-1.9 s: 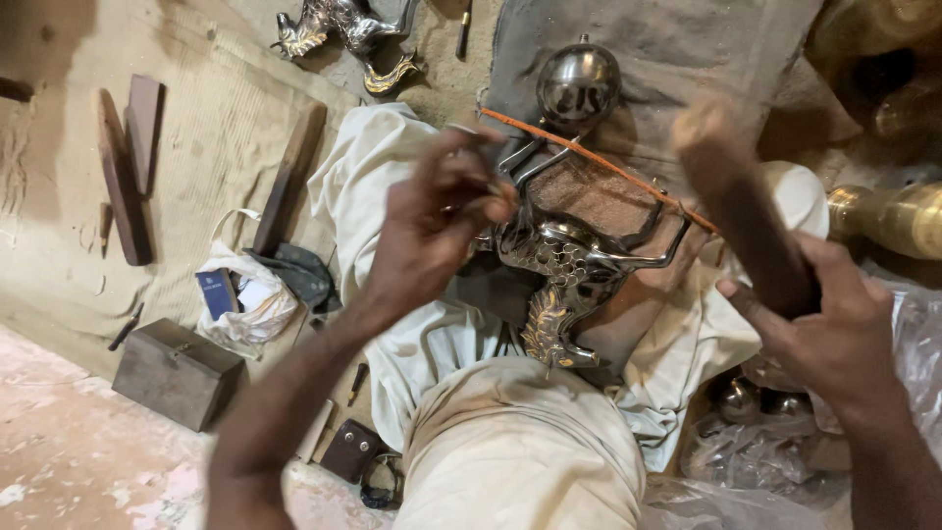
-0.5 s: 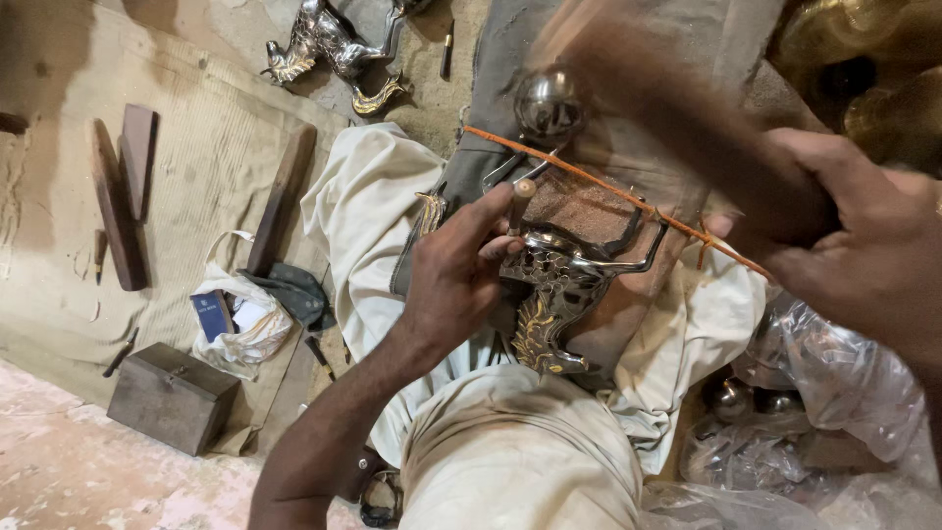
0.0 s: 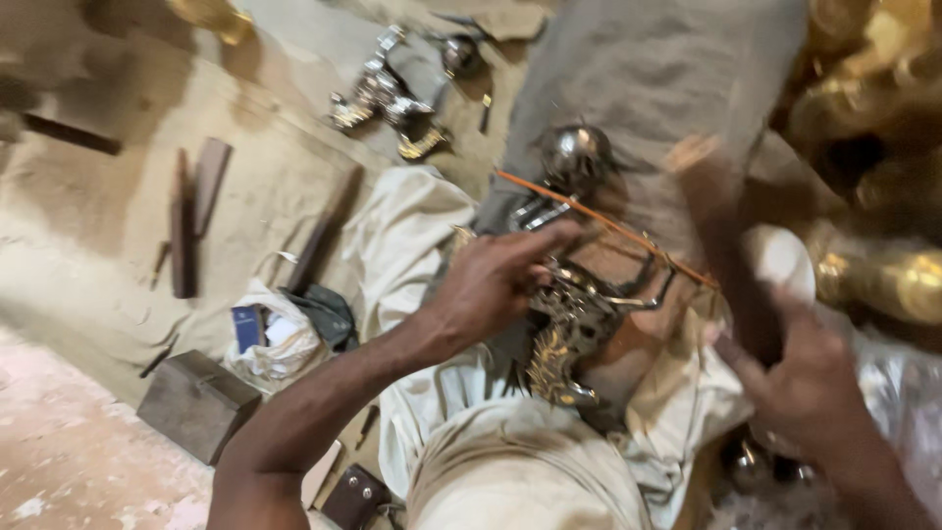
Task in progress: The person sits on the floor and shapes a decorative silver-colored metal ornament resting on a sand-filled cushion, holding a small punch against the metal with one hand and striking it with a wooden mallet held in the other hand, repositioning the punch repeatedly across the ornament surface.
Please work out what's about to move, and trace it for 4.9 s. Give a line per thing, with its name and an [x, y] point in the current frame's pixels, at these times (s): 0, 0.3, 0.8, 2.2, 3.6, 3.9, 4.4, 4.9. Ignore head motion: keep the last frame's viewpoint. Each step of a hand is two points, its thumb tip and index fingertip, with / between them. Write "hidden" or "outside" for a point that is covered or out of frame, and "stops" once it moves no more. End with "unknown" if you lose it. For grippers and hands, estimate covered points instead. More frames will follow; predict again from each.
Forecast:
wooden mallet stick: [730, 258] [681, 300] [696, 301] [755, 392] [654, 125] [661, 174] [707, 203] [730, 257]
small metal punch: [556, 250] [581, 245] [587, 247] [601, 284] [524, 210] [542, 208] [566, 220] [590, 233]
left hand: [531, 280]/[577, 226] [542, 273]/[593, 221] [532, 272]/[590, 232] [557, 297]/[615, 283] [533, 246]/[523, 191] [531, 246]/[540, 191] [548, 251]/[575, 200] [551, 258]/[595, 214]
right hand: [715, 343]/[755, 283] [679, 361]/[725, 318] [683, 363]/[727, 304] [668, 410]/[703, 398] [721, 197]/[703, 135] [738, 233]/[731, 154] [721, 288]/[755, 216] [692, 340]/[736, 284]

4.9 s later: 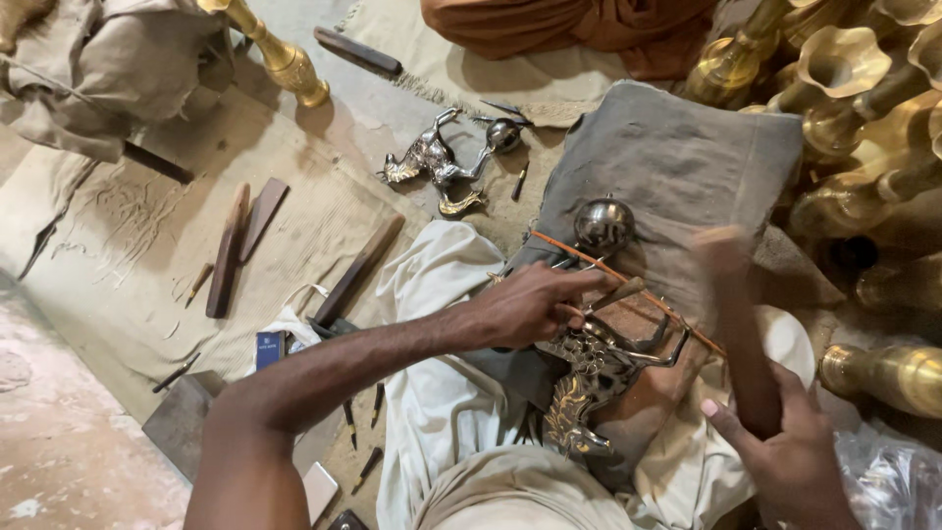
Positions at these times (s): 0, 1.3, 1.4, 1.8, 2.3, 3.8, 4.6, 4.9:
wooden mallet stick: [742, 336] [788, 442] [697, 419] [757, 369] [706, 321] [747, 315] [724, 313] [729, 302]
small metal punch: [612, 297] [633, 331] [633, 332] [609, 305] [600, 299] [609, 290] [606, 284] [602, 280]
left hand: [575, 317]/[618, 280] [583, 346]/[622, 333] [584, 345]/[625, 334] [572, 320]/[617, 295] [570, 319]/[606, 285] [573, 312]/[610, 282] [574, 309]/[613, 271] [571, 307]/[604, 271]
right hand: [706, 413]/[748, 363] [681, 467]/[722, 458] [687, 469]/[726, 456] [705, 430]/[747, 394] [745, 399]/[762, 337] [741, 402]/[765, 353] [749, 394]/[771, 332] [746, 388]/[776, 319]

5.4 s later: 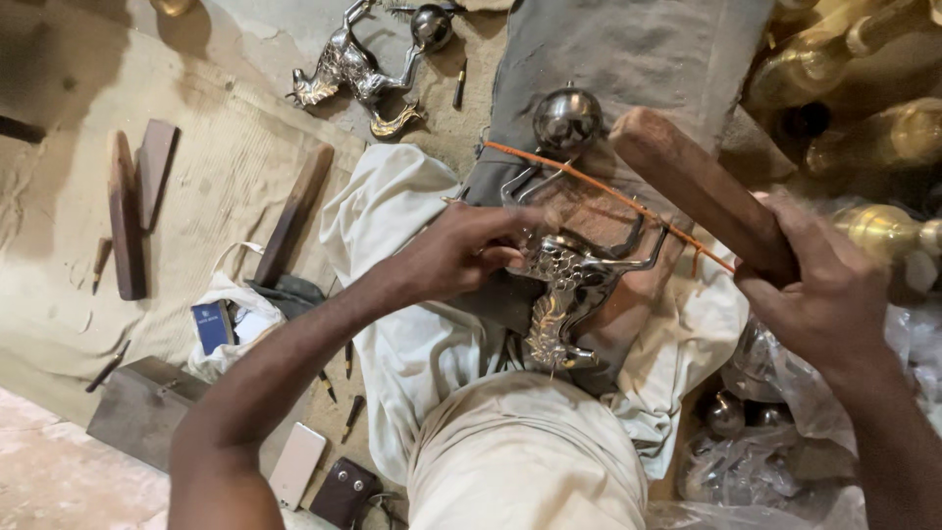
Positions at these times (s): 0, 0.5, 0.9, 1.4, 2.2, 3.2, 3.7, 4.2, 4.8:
wooden mallet stick: [706, 197] [701, 272] [692, 219] [681, 180] [568, 194] [558, 173] [599, 176] [621, 158] [619, 192]
small metal punch: [542, 233] [571, 254] [545, 222] [531, 221] [487, 226] [496, 228] [505, 224] [512, 220] [509, 229]
left hand: [514, 258]/[553, 210] [505, 266]/[573, 238] [502, 241]/[551, 217] [513, 230]/[536, 202] [508, 229]/[477, 207] [524, 233]/[495, 212] [516, 235]/[510, 210] [513, 236]/[512, 212] [508, 244]/[517, 213]
right hand: [741, 269]/[768, 200] [741, 266]/[770, 240] [746, 239]/[753, 189] [754, 220]/[754, 156] [684, 197]/[661, 134] [685, 170]/[683, 118] [724, 194]/[725, 138] [728, 203]/[735, 152] [720, 223]/[718, 172]

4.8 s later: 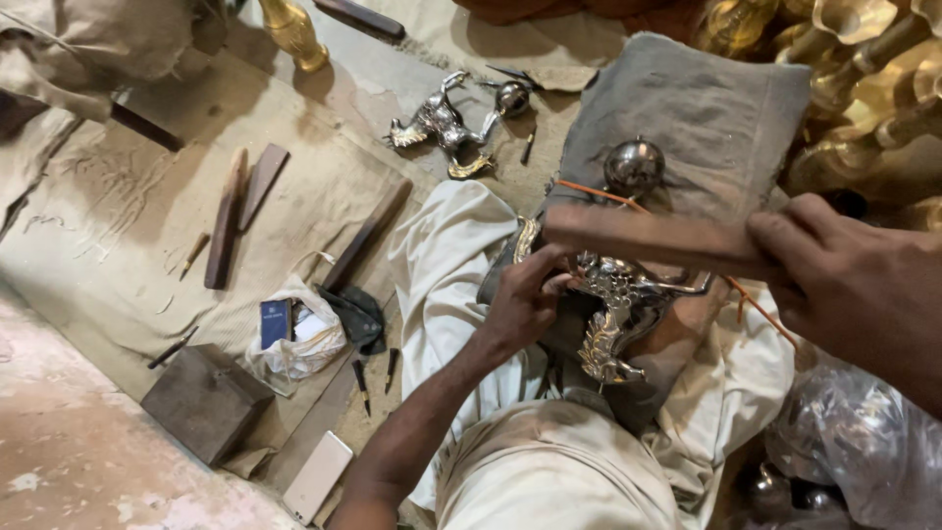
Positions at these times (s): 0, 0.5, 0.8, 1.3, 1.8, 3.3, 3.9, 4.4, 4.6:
wooden mallet stick: [670, 241] [748, 256] [764, 289] [735, 267] [643, 188] [729, 198] [718, 191] [647, 223] [644, 221]
small metal punch: [567, 265] [603, 242] [631, 264] [607, 254] [545, 254] hidden hidden hidden hidden
left hand: [563, 280]/[576, 251] [586, 264]/[616, 219] [595, 279]/[654, 254] [569, 280]/[612, 248] [556, 280]/[552, 246] unknown
right hand: [763, 276]/[761, 230] [789, 309]/[820, 255] [787, 326]/[820, 301] [783, 301]/[806, 260] [757, 225]/[747, 173] [790, 274]/[794, 214] [753, 264]/[764, 208] [707, 285]/[707, 214] [702, 286]/[704, 224]

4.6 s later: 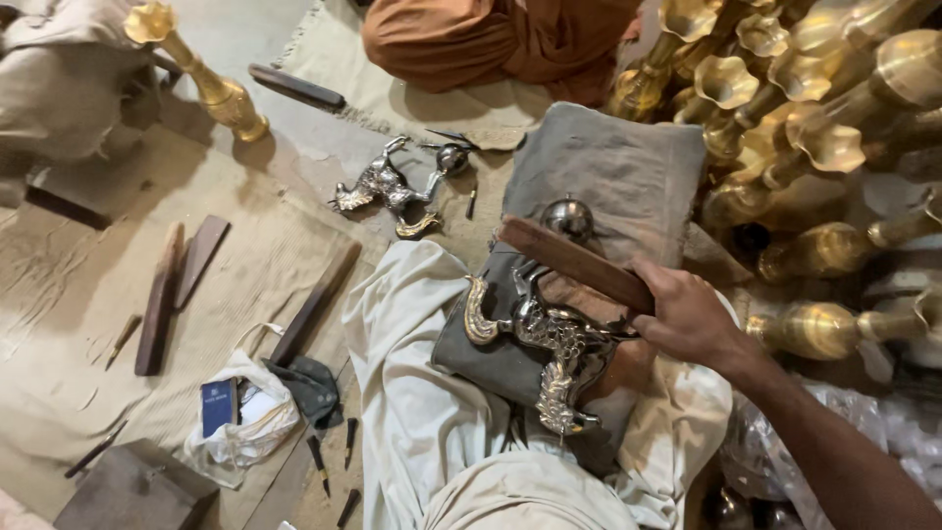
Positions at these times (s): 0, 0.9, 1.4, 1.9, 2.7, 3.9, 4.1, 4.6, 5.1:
wooden mallet stick: [580, 266] [640, 268] [677, 311] [691, 348] [636, 220] [563, 264] [589, 254] [592, 228] [576, 192]
small metal punch: hidden [483, 276] [570, 314] [581, 326] [539, 309] [512, 318] [518, 308] [514, 289] [516, 291]
left hand: [326, 48]/outside [475, 287]/[487, 275] [548, 337]/[579, 298] [551, 348]/[600, 320] [503, 346]/[537, 297] [530, 334]/[509, 300] [525, 333]/[516, 291] [528, 321]/[516, 274] [534, 321]/[512, 279]
right hand: [638, 322]/[632, 265] [652, 347]/[673, 292] [694, 350]/[712, 314] [722, 352]/[744, 331] [703, 291]/[682, 236] [671, 262]/[630, 209] [687, 268]/[649, 205] [682, 245]/[651, 192] [673, 234]/[638, 186]

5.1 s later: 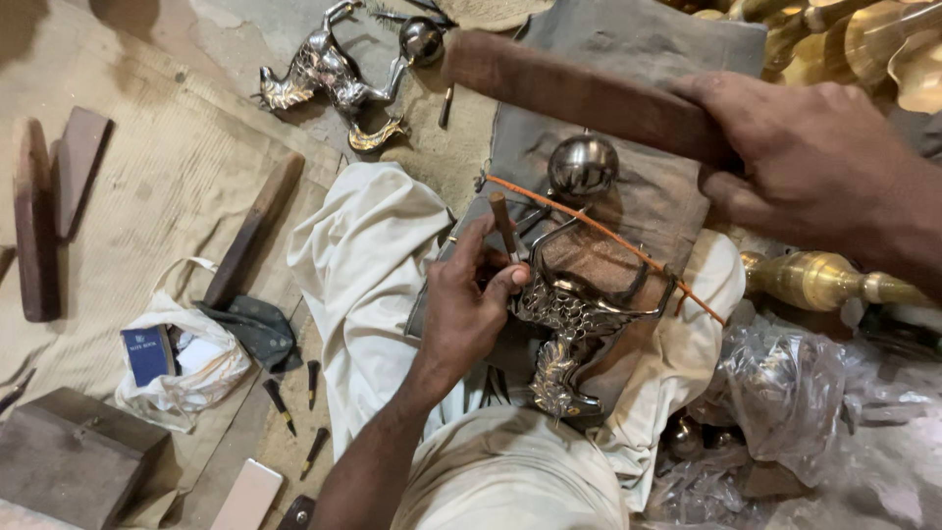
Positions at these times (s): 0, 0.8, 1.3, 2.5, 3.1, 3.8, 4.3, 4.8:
wooden mallet stick: [596, 100] [538, 161] [587, 153] [581, 149] [632, 169] [721, 357] [722, 371] [667, 382]
small metal punch: [506, 230] [476, 258] [510, 235] [495, 237] [502, 235] [582, 263] [650, 334] [636, 350]
left hand: [527, 268]/[502, 214] [520, 271]/[486, 257] [531, 266]/[512, 224] [530, 261]/[500, 241] [523, 251]/[498, 208] [573, 311]/[602, 251] [605, 328]/[673, 326] [591, 341]/[663, 348]
right hand: [714, 173]/[682, 99] [669, 147]/[642, 101] [722, 152]/[672, 75] [728, 138]/[662, 81] [769, 225]/[747, 144] [664, 403]/[698, 387] [648, 410]/[682, 400] [656, 408]/[683, 400]

